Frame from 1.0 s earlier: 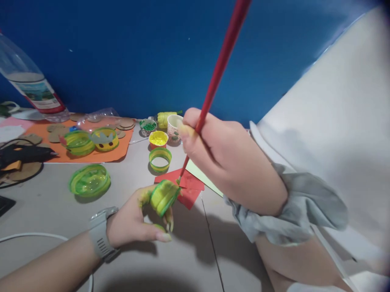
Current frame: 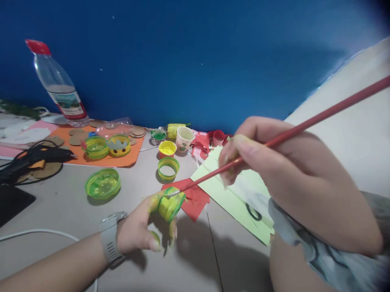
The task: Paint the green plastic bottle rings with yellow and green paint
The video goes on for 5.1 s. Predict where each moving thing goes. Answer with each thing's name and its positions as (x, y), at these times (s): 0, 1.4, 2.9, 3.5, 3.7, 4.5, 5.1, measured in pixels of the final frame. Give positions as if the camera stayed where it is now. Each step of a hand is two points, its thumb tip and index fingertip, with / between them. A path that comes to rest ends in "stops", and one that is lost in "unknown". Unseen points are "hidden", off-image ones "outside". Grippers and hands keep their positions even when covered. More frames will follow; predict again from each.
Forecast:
red paintbrush: (262, 148) (238, 155) (247, 149) (240, 155) (243, 152) stops
left hand: (156, 255)/(181, 204) (165, 244)/(177, 224) (159, 244)/(183, 200) (163, 241)/(180, 214) (165, 243)/(183, 207) (168, 246)/(182, 213) (168, 246)/(184, 207)
right hand: (237, 139)/(236, 162) (207, 163)/(217, 181) (219, 155)/(227, 173) (213, 155)/(220, 175) (214, 155)/(219, 174) (212, 156)/(218, 174) (215, 153)/(217, 171)

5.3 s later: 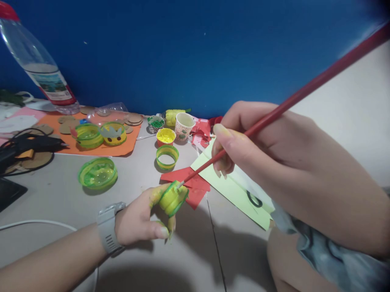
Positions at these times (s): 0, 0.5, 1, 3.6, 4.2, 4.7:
red paintbrush: (256, 128) (254, 127) (251, 128) (249, 131) (248, 129) (247, 127)
left hand: (164, 237)/(183, 191) (163, 234)/(183, 192) (162, 233)/(183, 192) (153, 222)/(181, 199) (154, 223)/(183, 199) (152, 218)/(181, 197)
right hand: (221, 134)/(224, 154) (223, 135)/(234, 154) (221, 137)/(229, 154) (216, 133)/(218, 153) stops

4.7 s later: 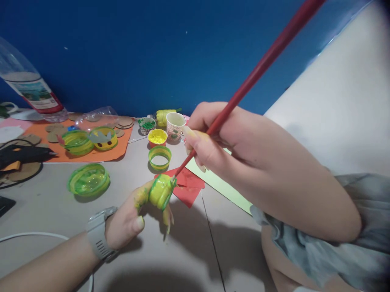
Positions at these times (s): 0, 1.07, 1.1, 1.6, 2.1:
red paintbrush: (218, 122) (216, 121) (216, 121) (217, 119) (221, 110)
yellow-painted green plastic ring: (161, 191) (162, 192) (162, 192) (162, 194) (161, 202)
left hand: (138, 221)/(172, 197) (140, 220)/(172, 195) (140, 220)/(172, 195) (140, 220)/(173, 186) outside/(172, 203)
right hand: (188, 134)/(194, 150) (189, 133)/(199, 151) (189, 133)/(199, 151) (189, 130)/(196, 149) (197, 117)/(203, 134)

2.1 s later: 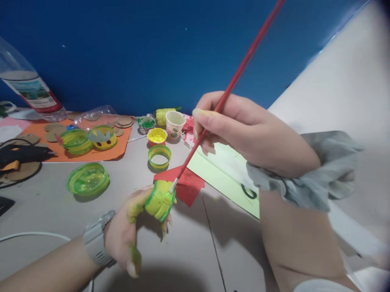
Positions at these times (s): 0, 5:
red paintbrush: (219, 105) (205, 115)
yellow-painted green plastic ring: (160, 200) (156, 184)
left hand: outside/(172, 201) (128, 200)/(173, 177)
right hand: (195, 113)/(202, 130) (199, 105)/(197, 121)

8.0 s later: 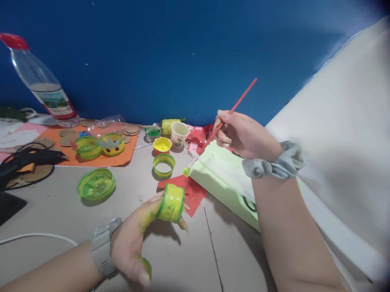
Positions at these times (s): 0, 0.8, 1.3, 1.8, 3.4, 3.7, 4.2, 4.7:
red paintbrush: (220, 127) (210, 137) (186, 162) (180, 173) (211, 145) (221, 148) (205, 150) (210, 136)
yellow-painted green plastic ring: (172, 204) (165, 200) (173, 213) (175, 224) (174, 233) (174, 230) (169, 216) (163, 201)
left hand: outside/(180, 217) (141, 279)/(183, 225) outside/(175, 240) outside/(184, 249) (162, 271)/(177, 252) outside/(184, 253) outside/(168, 245) (132, 271)/(180, 217)
right hand: (214, 113)/(220, 126) (207, 122)/(213, 132) (179, 140)/(189, 155) (171, 148)/(180, 163) (205, 124)/(213, 139) (222, 123)/(228, 134) (208, 129)/(211, 137) (210, 114)/(210, 133)

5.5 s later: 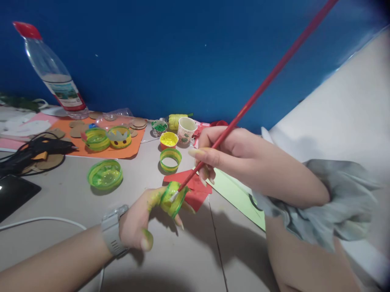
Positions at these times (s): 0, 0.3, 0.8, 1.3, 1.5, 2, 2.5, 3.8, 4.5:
red paintbrush: (229, 130) (236, 133) (244, 136) (246, 136) (246, 137) (246, 137) (246, 135) (246, 136) (256, 139)
left hand: (139, 258)/(184, 206) (142, 248)/(186, 205) (142, 251)/(187, 207) (146, 248)/(187, 206) (145, 246)/(187, 207) (146, 249)/(185, 206) (146, 248)/(183, 214) (151, 246)/(182, 217) (150, 252)/(181, 218)
right hand: (192, 151)/(205, 166) (193, 158)/(205, 170) (201, 154)/(205, 164) (203, 150)/(210, 167) (202, 151)/(213, 168) (204, 152)/(213, 166) (204, 149)/(214, 164) (204, 144)/(216, 165) (217, 143)/(231, 164)

